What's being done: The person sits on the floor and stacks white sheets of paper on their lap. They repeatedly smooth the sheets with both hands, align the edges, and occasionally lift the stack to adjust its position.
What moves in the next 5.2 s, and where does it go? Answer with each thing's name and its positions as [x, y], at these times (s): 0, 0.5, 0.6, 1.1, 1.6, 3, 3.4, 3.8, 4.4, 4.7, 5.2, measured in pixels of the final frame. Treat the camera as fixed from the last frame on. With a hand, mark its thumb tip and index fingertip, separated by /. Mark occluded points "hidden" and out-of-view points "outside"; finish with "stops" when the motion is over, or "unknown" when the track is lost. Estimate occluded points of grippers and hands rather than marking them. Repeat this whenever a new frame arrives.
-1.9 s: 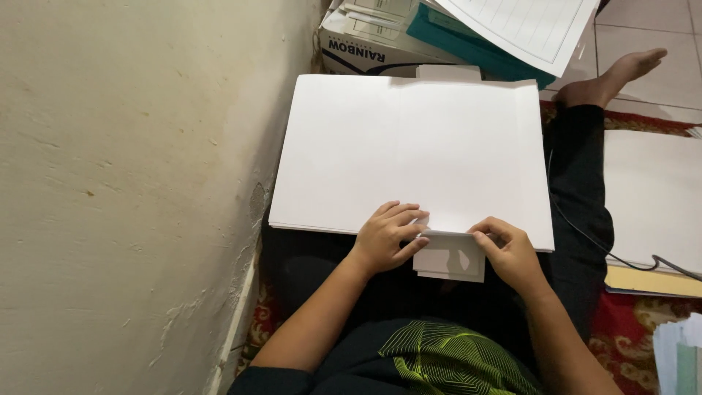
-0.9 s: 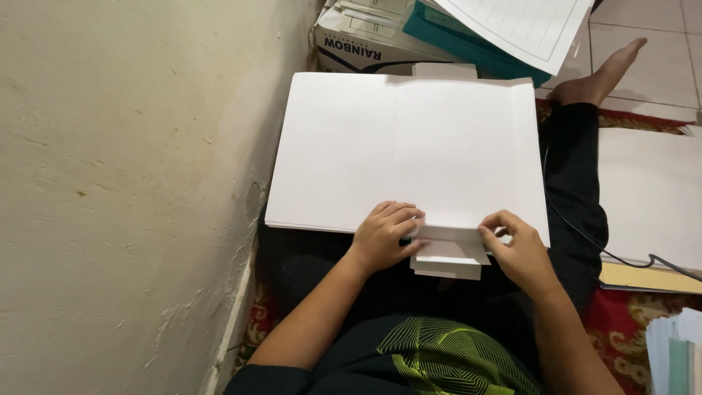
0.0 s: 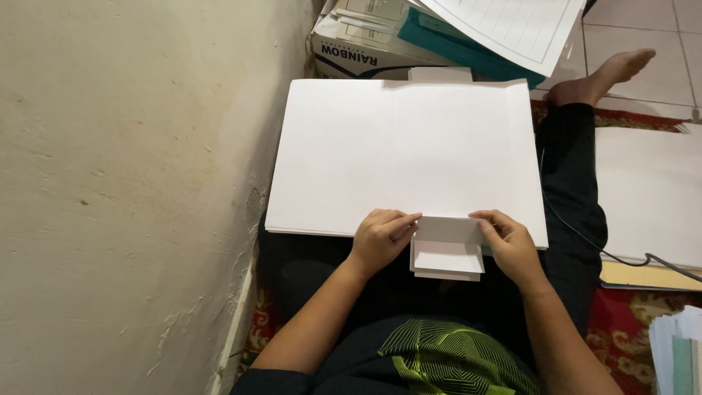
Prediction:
left hand: [414, 227]/[419, 215] [420, 236]/[420, 231] [424, 248]/[421, 244] [425, 244]/[430, 221] [427, 229]/[426, 197] [412, 215]/[404, 183] [412, 214]/[400, 181] [407, 213]/[401, 180] [442, 247]/[447, 219] [437, 238]/[446, 218] [442, 250]/[447, 218]
right hand: [482, 219]/[471, 216] [484, 219]/[476, 216] [483, 221]/[477, 215] [477, 220]/[481, 210] [442, 218]/[453, 191] [432, 216]/[436, 187] [419, 215]/[421, 187] [410, 219]/[405, 191] [460, 221]/[458, 194] [482, 177]/[487, 155] [502, 73]/[504, 71]

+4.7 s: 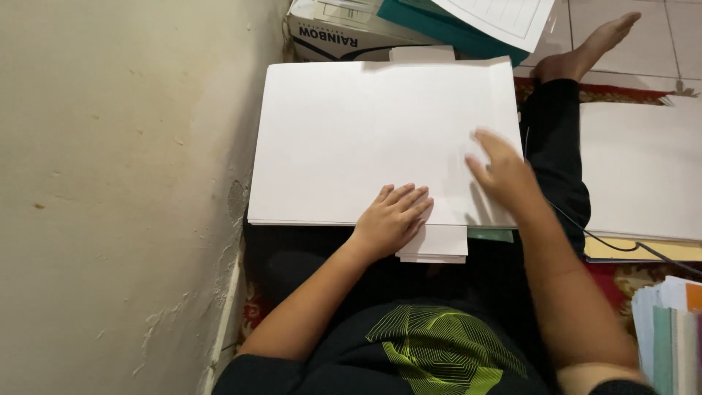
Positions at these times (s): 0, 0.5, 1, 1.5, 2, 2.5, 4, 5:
large white paper sheet with flaps: [386, 142] [387, 143] [389, 137] [346, 156] [339, 157] [339, 155] stops
left hand: [425, 222]/[433, 201] [431, 234]/[434, 201] [418, 210]/[441, 192] [411, 230]/[422, 212] [412, 234]/[422, 214] [419, 244]/[444, 221] stops
right hand: [468, 157]/[473, 135] [487, 48]/[489, 46] [553, 190]/[543, 180] [465, 219]/[465, 182] [451, 206]/[453, 178] [448, 197]/[455, 168] [439, 182]/[455, 155] [442, 164]/[459, 140]

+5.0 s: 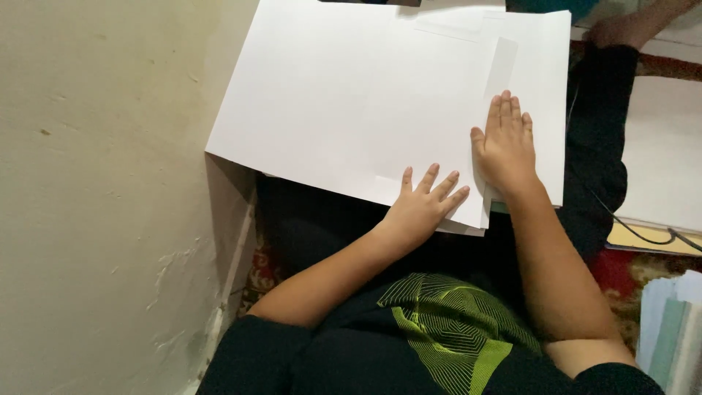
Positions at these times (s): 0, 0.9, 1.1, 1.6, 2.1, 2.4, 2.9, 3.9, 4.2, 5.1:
large white paper sheet with flaps: [360, 103] [360, 103] [360, 102] [359, 102] [360, 103] [361, 104] [361, 105] [362, 106] [362, 105] [472, 108]
left hand: [438, 211]/[468, 190] [436, 211]/[468, 189] [436, 211]/[468, 189] [436, 211]/[467, 189] [437, 211]/[470, 188] [437, 211]/[470, 189] [436, 212]/[469, 190] [437, 210]/[471, 189] [434, 203]/[471, 183] [335, 100]/[332, 77]
right hand: [475, 127]/[497, 102] [479, 121]/[497, 96] [477, 123]/[497, 97] [479, 106]/[496, 81] [478, 109]/[496, 84] [478, 100]/[497, 74] [480, 96]/[500, 73] [485, 73]/[506, 50] [500, 105]/[505, 88] [593, 116]/[589, 121]

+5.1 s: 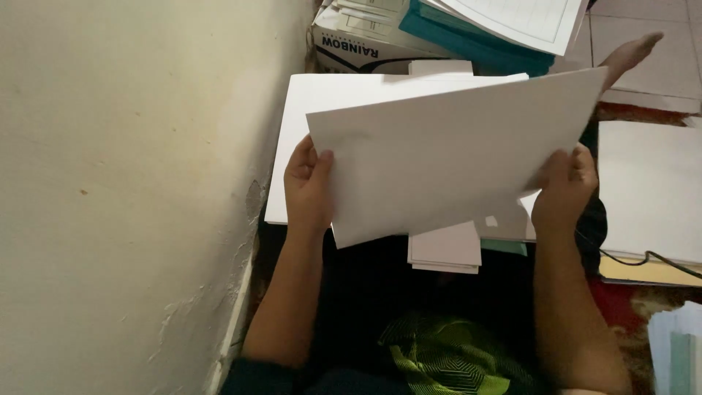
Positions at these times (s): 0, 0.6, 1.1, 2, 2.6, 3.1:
large white paper sheet with flaps: [448, 156] [425, 169] stops
left hand: [327, 153]/[325, 134] [366, 151]/[355, 130] [399, 156]/[374, 132] [380, 151]/[356, 130] stops
right hand: [556, 158]/[553, 163] [475, 175]/[493, 155] [453, 168]/[476, 146] [471, 183]/[497, 158] [384, 148]/[398, 120] [474, 172]/[503, 145]

